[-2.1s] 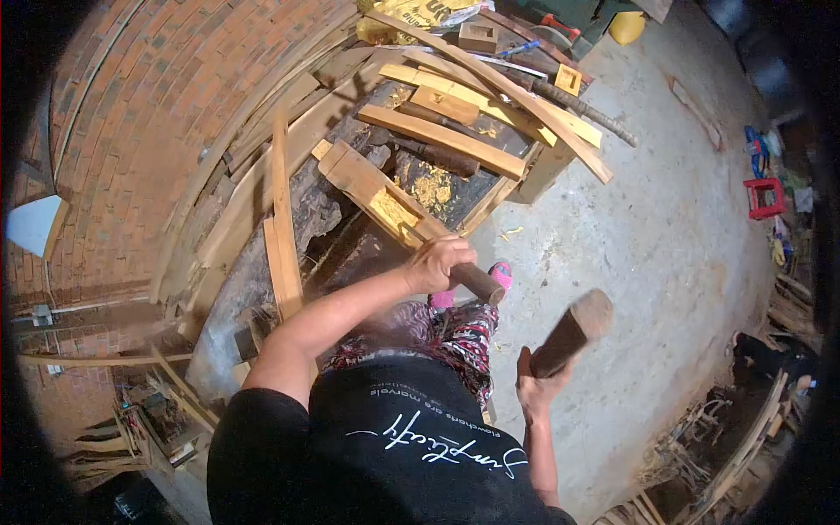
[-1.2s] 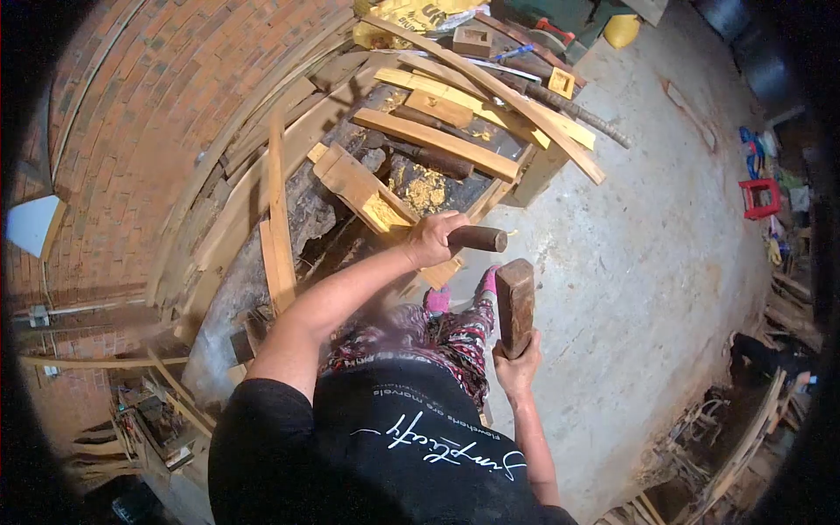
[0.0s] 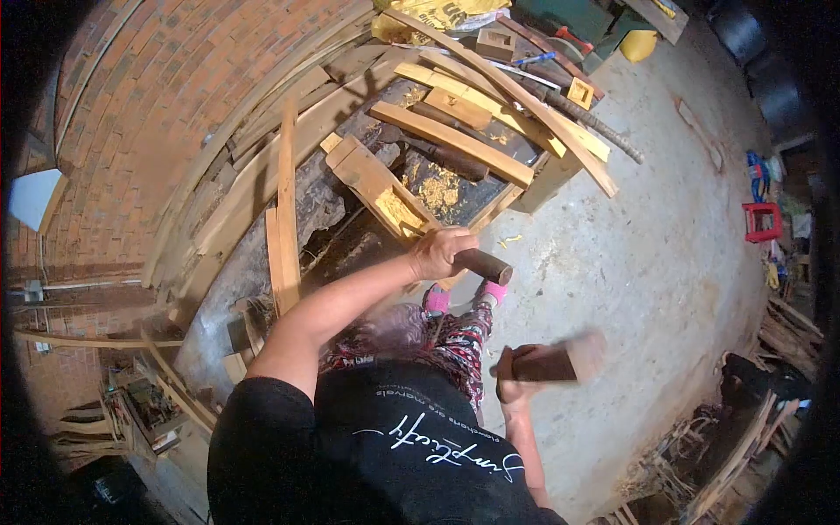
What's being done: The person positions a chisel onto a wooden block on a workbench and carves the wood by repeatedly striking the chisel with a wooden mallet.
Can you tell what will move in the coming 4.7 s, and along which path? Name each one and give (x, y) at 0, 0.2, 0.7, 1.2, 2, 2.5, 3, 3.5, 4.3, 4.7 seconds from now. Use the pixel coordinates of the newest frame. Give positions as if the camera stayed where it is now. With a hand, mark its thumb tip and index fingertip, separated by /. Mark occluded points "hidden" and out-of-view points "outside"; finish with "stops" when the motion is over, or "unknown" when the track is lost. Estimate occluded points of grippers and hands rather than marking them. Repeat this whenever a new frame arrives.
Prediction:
chisel with dark wooden handle: (462, 257) (461, 258) (463, 261) (453, 267) (466, 237) (460, 256) (460, 255) (462, 252) (461, 243) (454, 255)
wooden mallet: (554, 364) (503, 312) (533, 319) (525, 350) (519, 311) (534, 326) (546, 292) (557, 305) (561, 298) (563, 339)
left hand: (471, 261)/(471, 251) (473, 260)/(473, 251) (473, 265)/(476, 253) (457, 271)/(465, 260) (475, 245)/(478, 231) (467, 257)/(471, 245) (468, 260)/(471, 251) (467, 257)/(475, 245) (463, 252)/(466, 238) (455, 257)/(459, 248)
right hand: (497, 349)/(518, 344) (486, 340)/(509, 325) (496, 343)/(527, 327) (489, 353)/(517, 332) (497, 337)/(521, 320) (497, 328)/(521, 313) (522, 325)/(551, 310) (509, 331)/(533, 313) (519, 322)/(552, 303) (511, 343)/(532, 328)

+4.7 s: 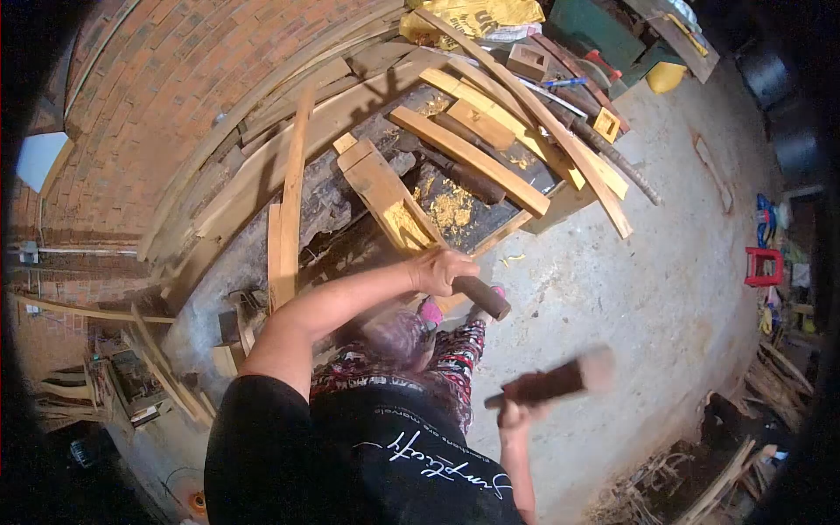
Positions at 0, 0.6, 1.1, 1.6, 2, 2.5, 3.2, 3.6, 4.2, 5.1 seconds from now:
chisel with dark wooden handle: (459, 282) (454, 272) (441, 273) (451, 275) (410, 229) (359, 216) (427, 245) (453, 277) (425, 203) (433, 277)
wooden mallet: (558, 381) (525, 333) (552, 341) (540, 328) (527, 296) (472, 206) (595, 261) (576, 331) (534, 347) (571, 406)
left hand: (461, 284)/(465, 276) (455, 272)/(461, 265) (444, 275)/(448, 268) (461, 280)/(456, 271) (434, 224)/(426, 220) (389, 206)/(382, 215) (459, 256)/(441, 253) (464, 282)/(460, 275) (455, 214)/(449, 209) (449, 277)/(441, 273)
right hand: (506, 378)/(528, 365) (493, 366)/(520, 353) (498, 372)/(524, 359) (502, 361)/(533, 344) (501, 343)/(533, 319) (484, 275)/(505, 221) (540, 312)/(553, 260) (527, 360)/(544, 316) (494, 391)/(539, 359) (478, 403)/(516, 373)

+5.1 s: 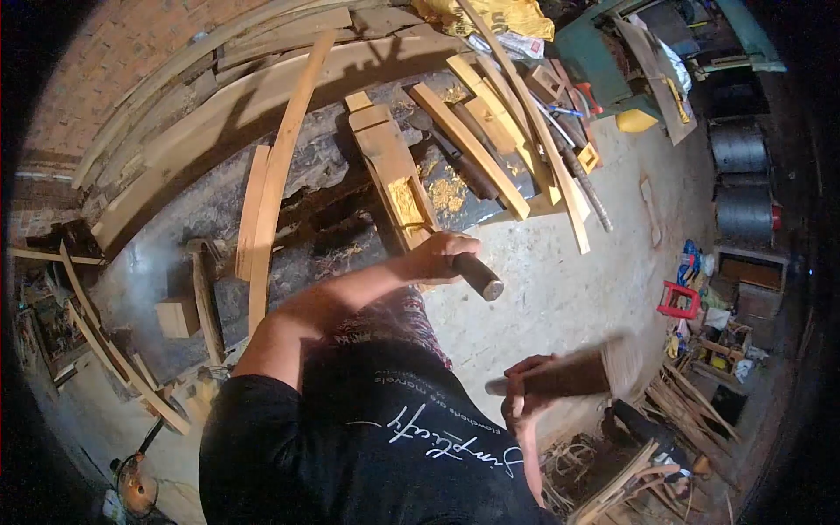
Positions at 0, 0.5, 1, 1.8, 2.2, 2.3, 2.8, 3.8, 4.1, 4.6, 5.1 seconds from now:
chisel with dark wooden handle: (458, 261) (432, 174) (458, 262) (428, 187) (302, 54) (282, 82) (269, 229) (436, 334) (406, 339) (360, 310) (404, 309)
wooden mallet: (571, 375) (537, 321) (511, 310) (505, 317) (519, 302) (519, 299) (509, 291) (474, 307) (423, 313) (386, 271) (452, 271)
red stool with grey wooden top: (293, 392) (293, 392) (293, 392) (293, 392) (293, 392) (293, 392) (293, 392) (293, 392) (293, 392) (298, 396) (319, 391)
left hand: (473, 263)/(468, 259) (461, 187)/(448, 187) (470, 266)/(464, 261) (467, 196)/(457, 195) unknown
right hand: (496, 373)/(525, 350) (499, 354)/(524, 338) (489, 350)/(516, 330) (479, 348)/(505, 332) (486, 337)/(514, 318) (486, 333)/(514, 314) (480, 329)/(508, 306) (479, 355)/(463, 306) (443, 361)/(419, 328) (405, 319)/(393, 297) (444, 308)/(442, 293)

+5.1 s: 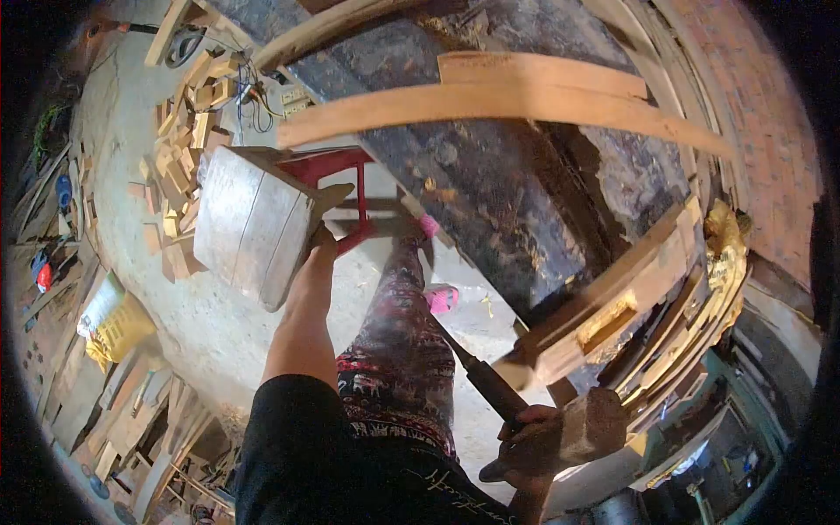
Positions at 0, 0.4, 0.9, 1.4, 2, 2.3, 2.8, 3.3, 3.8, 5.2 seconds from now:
chisel with dark wooden handle: (475, 370) (486, 453) (547, 488) (539, 471) (482, 495) (455, 504) (490, 485) (525, 473) (541, 451) (532, 445)
wooden mallet: (564, 437) (545, 495) (587, 519) (548, 513) outside outside (462, 524) (474, 516) outside outside
red stool with grey wooden top: (269, 223) (324, 289) (359, 305) hidden hidden hidden hidden hidden hidden hidden
left hand: (326, 281)/(323, 268) (402, 314)/(407, 298) (444, 327)/(465, 317) (450, 374)/(456, 364) (462, 519)/(486, 518) outside (485, 495)/(500, 502) (524, 484)/(532, 485) (541, 460)/(552, 456) (530, 460)/(540, 448)
right hand: (513, 447)/(518, 420) (493, 520)/(517, 476) outside/(572, 501) outside/(536, 495) (463, 517)/(484, 490) outside/(486, 503) (420, 508)/(474, 494) (438, 509)/(489, 491) (461, 510)/(491, 509) (449, 470)/(462, 476)

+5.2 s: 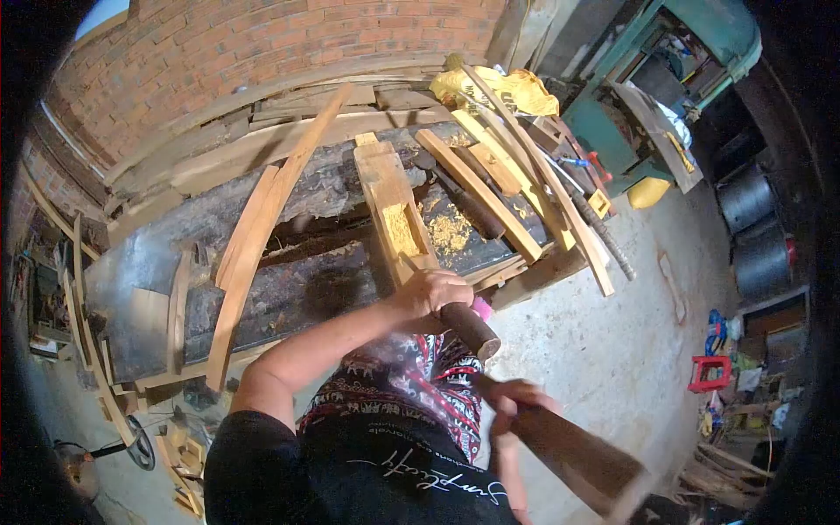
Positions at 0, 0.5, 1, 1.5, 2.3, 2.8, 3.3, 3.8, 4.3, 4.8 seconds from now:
chisel with dark wooden handle: (449, 311) (444, 298) (449, 316) (442, 297) (446, 302) (474, 286) (458, 305) (462, 288) (450, 287) (449, 285)
wooden mallet: (575, 454) (500, 345) (561, 414) (508, 347) (499, 354) (541, 370) (506, 350) (518, 350) (548, 371) (527, 366)
left hand: (470, 314)/(458, 304) (463, 302)/(450, 291) (462, 315)/(460, 310) (467, 300)/(448, 291) (465, 304)/(452, 293) (489, 289)/(475, 280) (467, 308)/(461, 296) (470, 295)/(468, 282) (463, 286)/(458, 277) (459, 289)/(454, 279)
right hand: (490, 396)/(506, 385) (471, 386)/(492, 375) (485, 413)/(520, 388) (479, 389)/(501, 371) (472, 389)/(488, 375) (492, 400)/(517, 383) (479, 388)/(503, 369) (483, 385)/(510, 369) (499, 399)/(526, 382) (481, 396)/(514, 377)

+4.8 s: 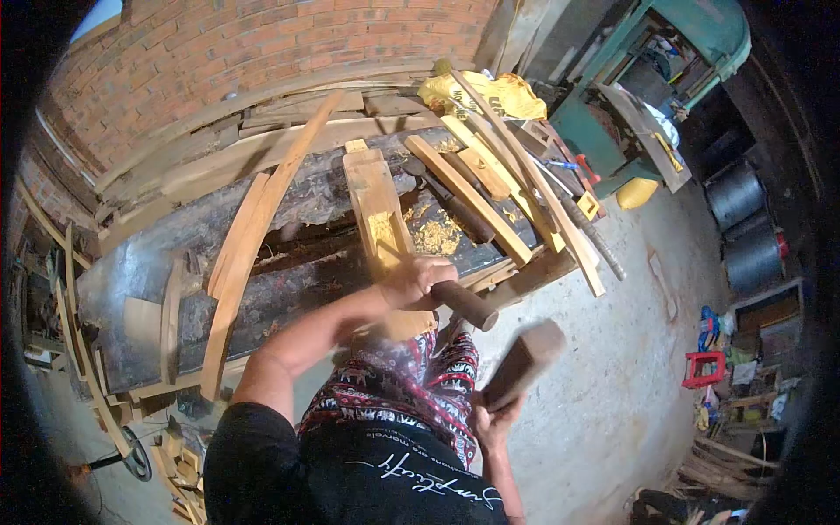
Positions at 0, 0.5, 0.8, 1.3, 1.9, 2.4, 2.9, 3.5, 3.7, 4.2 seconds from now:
chisel with dark wooden handle: (441, 290) (433, 308) (435, 301) (445, 284) (445, 286) (449, 284) (462, 272) (451, 299) (450, 300) (455, 294)
wooden mallet: (521, 367) (561, 457) (510, 375) (524, 354) (533, 373) (561, 428) (520, 356) (559, 397) (555, 456) (501, 373)
left hand: (451, 293)/(446, 284) (448, 314)/(437, 299) (447, 303)/(443, 294) (456, 290)/(453, 279) (457, 294)/(457, 281) (461, 292)/(457, 280) (481, 279)/(473, 266) (466, 308)/(462, 294) (457, 309)/(460, 296) (468, 302)/(461, 291)
right hand: (476, 399)/(508, 379) (462, 417)/(492, 392) (460, 398)/(480, 380) (487, 390)/(518, 371) (476, 393)/(496, 376) (491, 397)/(510, 378) (481, 385)/(517, 369) (506, 411)/(548, 393) (481, 423)/(511, 399) (473, 394)/(498, 379)

